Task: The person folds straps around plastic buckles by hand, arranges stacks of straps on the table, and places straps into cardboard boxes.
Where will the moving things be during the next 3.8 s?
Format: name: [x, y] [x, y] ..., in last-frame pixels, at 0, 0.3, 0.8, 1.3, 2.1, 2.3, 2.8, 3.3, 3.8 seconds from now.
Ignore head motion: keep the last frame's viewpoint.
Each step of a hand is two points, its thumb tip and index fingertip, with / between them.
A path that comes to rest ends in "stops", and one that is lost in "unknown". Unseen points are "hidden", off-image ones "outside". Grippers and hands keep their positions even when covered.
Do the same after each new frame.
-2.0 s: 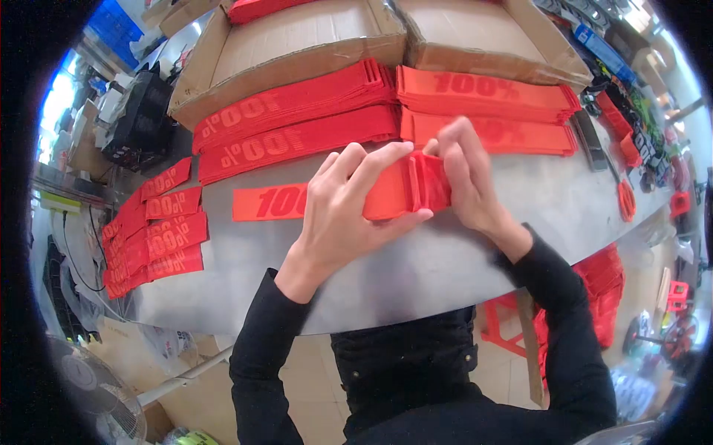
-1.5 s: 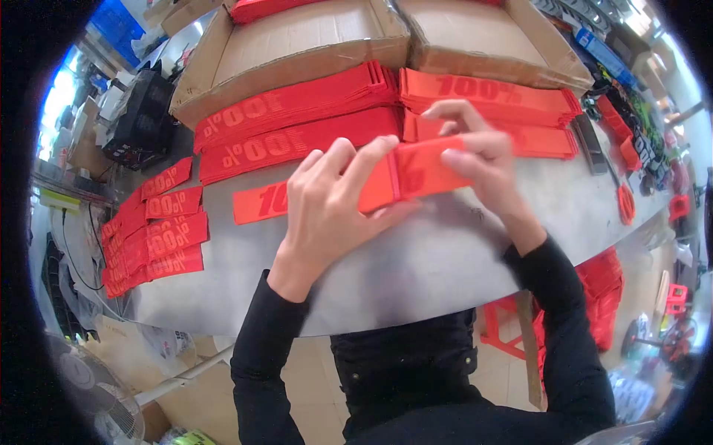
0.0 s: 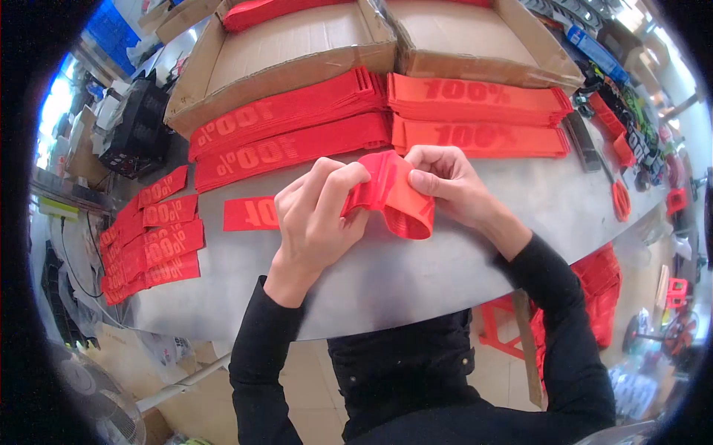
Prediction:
joined red 100% strap with buckle: [384, 187] [386, 189] [389, 191] [396, 194] [410, 184] [398, 154] [173, 204] [162, 236] [150, 229]
left hand: [354, 195]/[361, 174] [360, 192]/[362, 174] [365, 196]/[368, 179] [372, 203]/[375, 183] [379, 208]/[390, 184] [285, 201]/[280, 175] [99, 273]/[92, 260] [134, 294]/[124, 277] [275, 198]/[275, 175]
right hand: [414, 175]/[401, 179] [417, 179]/[403, 183] [421, 182]/[405, 188] [416, 178]/[402, 183] [490, 126]/[488, 116] [561, 125]/[557, 104] [348, 98]/[313, 90] [263, 406]/[236, 400] outside

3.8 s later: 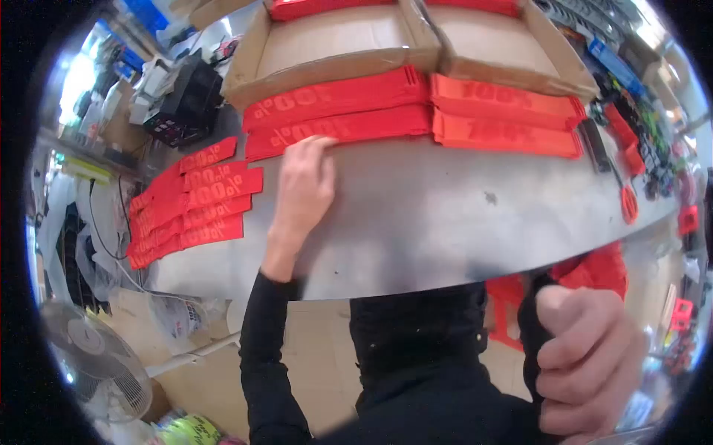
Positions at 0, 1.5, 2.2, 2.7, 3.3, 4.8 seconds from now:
red 100% strap with buckle: [334, 128] [364, 114] [357, 152] [358, 149] [351, 148] [439, 119]
orange 100% strap: [504, 136] [497, 125] [483, 131] [487, 128] [472, 122] [350, 137]
left hand: [328, 158]/[330, 139] [358, 105]/[365, 82] [434, 148]/[417, 105] [442, 156]/[415, 104] [415, 151]/[416, 110] [393, 131]/[380, 110]
right hand: outside [465, 119]/[466, 105] [441, 120]/[427, 113] [444, 123]/[432, 117] [436, 142]/[431, 132] [522, 106]/[502, 85]

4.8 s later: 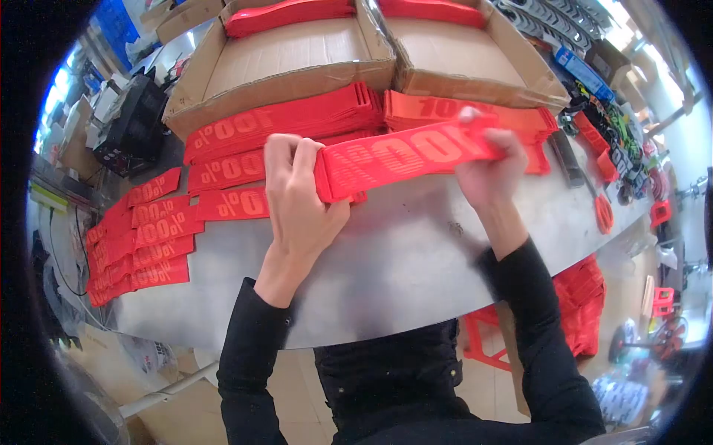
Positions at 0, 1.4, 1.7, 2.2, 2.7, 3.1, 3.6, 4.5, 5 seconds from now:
red 100% strap with buckle: [396, 156] [394, 202] [400, 204] [444, 153] [437, 154] [415, 251] [429, 142] [433, 200] [429, 211]
orange 100% strap: [273, 202] [291, 214] [293, 215] [283, 216] [286, 220] [367, 137] [294, 164] [300, 210] [298, 212]
left hand: [340, 173]/[323, 149] [357, 196]/[366, 178] [369, 200]/[381, 184] [349, 182]/[356, 175] [363, 190]/[336, 187] [353, 183]/[365, 137] [275, 163]/[277, 133] [404, 228]/[385, 163] [406, 235]/[386, 169]
right hand: [496, 135]/[473, 110] [397, 182]/[387, 186] [401, 175]/[391, 175] [525, 128]/[510, 120] [505, 114]/[493, 106] [400, 191]/[391, 135] [467, 163]/[433, 128] [426, 184]/[405, 181] [422, 204]/[395, 186]

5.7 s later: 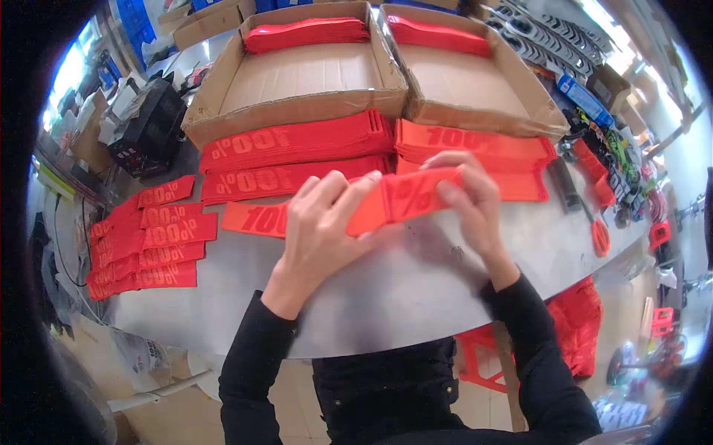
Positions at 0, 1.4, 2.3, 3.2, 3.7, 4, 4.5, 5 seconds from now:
red 100% strap with buckle: [421, 195] [300, 243] [109, 270] [166, 210] stops
orange 100% strap: [295, 219] [429, 240] [259, 233] [103, 237] stops
bundle of orange straps: [439, 39] [439, 39] [439, 39] [435, 23] [433, 23] [454, 52] [473, 101] [567, 23]
left hand: [388, 223]/[380, 178] [398, 236]/[411, 217] [90, 263]/[86, 253] [268, 311]/[253, 299] [263, 311]/[249, 296] [266, 313]/[253, 298] [271, 319]/[259, 308] [402, 200]/[406, 120]
right hand: [443, 184]/[435, 172] [427, 190]/[410, 199] [328, 198]/[311, 214] [417, 31]/[418, 12] [415, 31]/[412, 23] [428, 64]/[419, 47] [437, 105]/[435, 95] outside

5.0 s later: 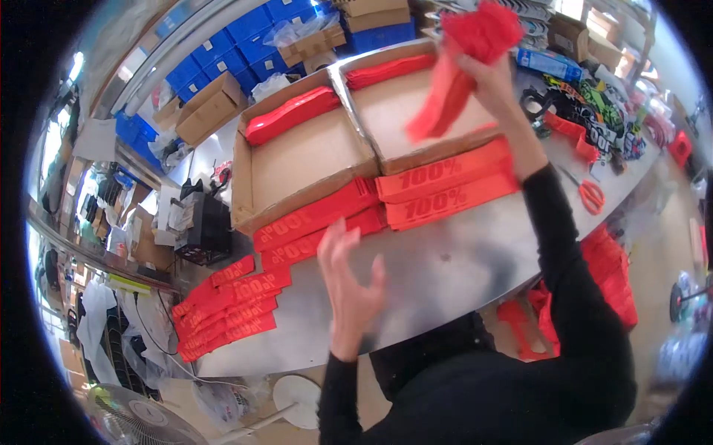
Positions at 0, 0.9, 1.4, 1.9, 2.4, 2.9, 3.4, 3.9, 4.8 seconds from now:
bundle of orange straps: [462, 67] [463, 196] [455, 197] [463, 203] stops
small bundle of orange straps: hidden [445, 146] [445, 146] [435, 133] [478, 143] [451, 178] stops
bundle of red straps with buckles: [292, 116] [292, 116] [292, 116] [292, 116] [292, 116] [292, 116] [292, 116] [302, 123] [315, 194]
left hand: [375, 259]/[356, 232] [416, 223]/[413, 195] [438, 214]/[420, 186] [437, 210]/[413, 180] [427, 185]/[414, 163] [395, 206]/[379, 184] [349, 227]/[321, 211] unknown
right hand: [445, 58]/[446, 35] [512, 175]/[521, 163] [424, 140]/[419, 131] [420, 135]/[421, 121] [527, 97]/[515, 83] [505, 141]/[507, 128] [321, 141]/[314, 122] [329, 126]/[321, 111] [324, 184]/[330, 180]

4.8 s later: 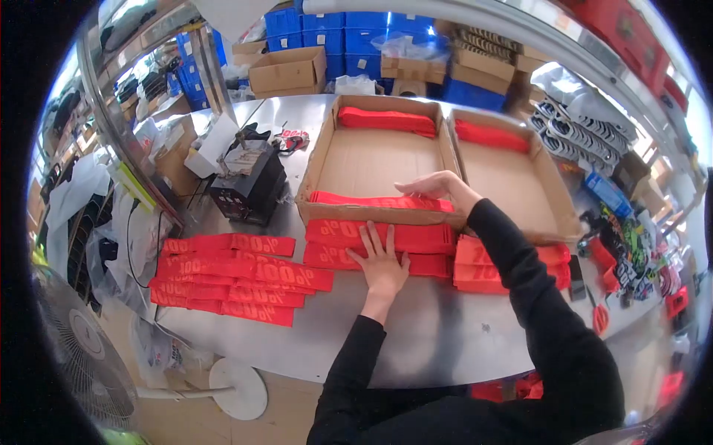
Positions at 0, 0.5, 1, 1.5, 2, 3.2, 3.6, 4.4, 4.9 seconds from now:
bundle of red straps with buckles: [381, 204] [384, 191] [449, 312] [373, 330] [374, 257] [383, 238] [391, 234] stops
red 100% strap with buckle: hidden hidden hidden hidden hidden hidden [393, 228] [399, 259] [360, 277]
orange 100% strap: hidden hidden hidden hidden hidden hidden [514, 248] [468, 290] [458, 292]
left hand: [405, 255]/[388, 224] [400, 237]/[369, 205] [469, 328]/[469, 283] [351, 323]/[358, 303] [303, 229]/[297, 231] [381, 252]/[368, 217] [409, 243]/[402, 223] [419, 276]/[426, 253] [395, 286]/[403, 260]
right hand: [398, 200]/[397, 197] [397, 201]/[414, 174] [453, 261]/[459, 223] [405, 370]/[399, 327] [413, 270]/[417, 247] [455, 251]/[465, 231] [473, 258]/[478, 238] [436, 308]/[452, 274] [564, 239]/[570, 236]

